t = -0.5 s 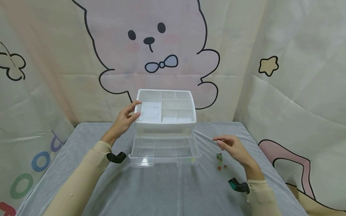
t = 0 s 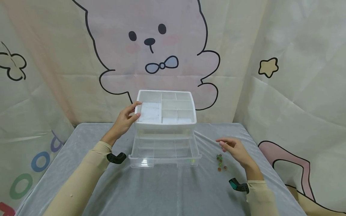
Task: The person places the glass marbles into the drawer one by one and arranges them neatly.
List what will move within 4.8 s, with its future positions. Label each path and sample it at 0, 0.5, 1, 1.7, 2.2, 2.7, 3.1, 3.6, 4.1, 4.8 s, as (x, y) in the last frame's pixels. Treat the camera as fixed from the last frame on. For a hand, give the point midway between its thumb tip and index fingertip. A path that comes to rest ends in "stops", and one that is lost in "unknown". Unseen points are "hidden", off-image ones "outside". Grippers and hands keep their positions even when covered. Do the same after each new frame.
dark glass marble: (221, 156) (221, 156) (221, 156) (221, 156) (221, 155) (221, 156) (221, 155) (221, 152) (221, 149) (221, 148)
right hand: (221, 143) (223, 150) (224, 154) (224, 156) (223, 156) (223, 157) (223, 156) (224, 154) (225, 151) (225, 149)

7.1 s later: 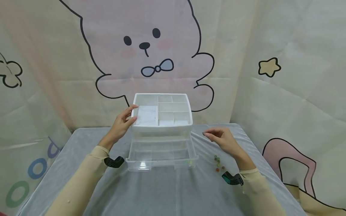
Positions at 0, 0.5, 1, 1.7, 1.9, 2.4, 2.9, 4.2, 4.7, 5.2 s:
dark glass marble: (204, 134) (196, 137) (187, 143) (186, 142) (186, 142) (188, 149) (189, 157) stops
right hand: (208, 135) (199, 139) (191, 145) (189, 144) (189, 144) (190, 142) (197, 137) (219, 142) (221, 144) (221, 151)

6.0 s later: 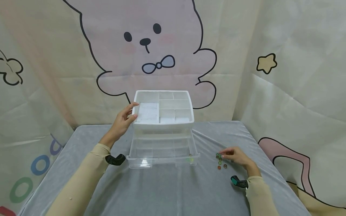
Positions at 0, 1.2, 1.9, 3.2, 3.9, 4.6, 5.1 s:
green glass marble: (220, 157) (219, 157) (221, 149) (214, 143) (204, 138) (192, 139) (188, 140)
right hand: (223, 156) (222, 159) (224, 150) (217, 145) (207, 140) (195, 141) (190, 142)

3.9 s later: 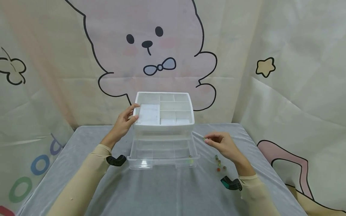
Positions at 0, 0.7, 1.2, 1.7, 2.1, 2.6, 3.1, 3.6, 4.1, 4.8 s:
green glass marble: (205, 139) (193, 140) (189, 140) (187, 142) (186, 143) (190, 154) stops
right hand: (208, 141) (196, 141) (191, 142) (190, 143) (188, 145) (193, 141) (203, 138) (214, 141) (216, 143) (223, 145)

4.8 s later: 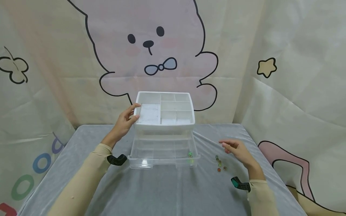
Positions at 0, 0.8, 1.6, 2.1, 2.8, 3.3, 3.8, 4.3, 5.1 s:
amber glass marble: (220, 162) (220, 162) (220, 162) (219, 162) (220, 161) (221, 150) (215, 143) (212, 141) (204, 137)
right hand: (224, 145) (223, 159) (222, 163) (223, 163) (224, 162) (224, 152) (218, 144) (216, 142) (208, 139)

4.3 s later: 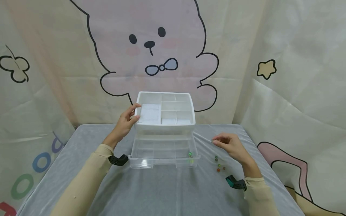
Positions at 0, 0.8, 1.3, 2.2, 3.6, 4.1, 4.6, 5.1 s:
amber glass marble: (212, 141) (205, 138) (198, 138) (189, 142) (184, 146) (187, 157) stops
right hand: (216, 142) (209, 139) (202, 140) (192, 144) (187, 148) (192, 142) (201, 141) (205, 143)

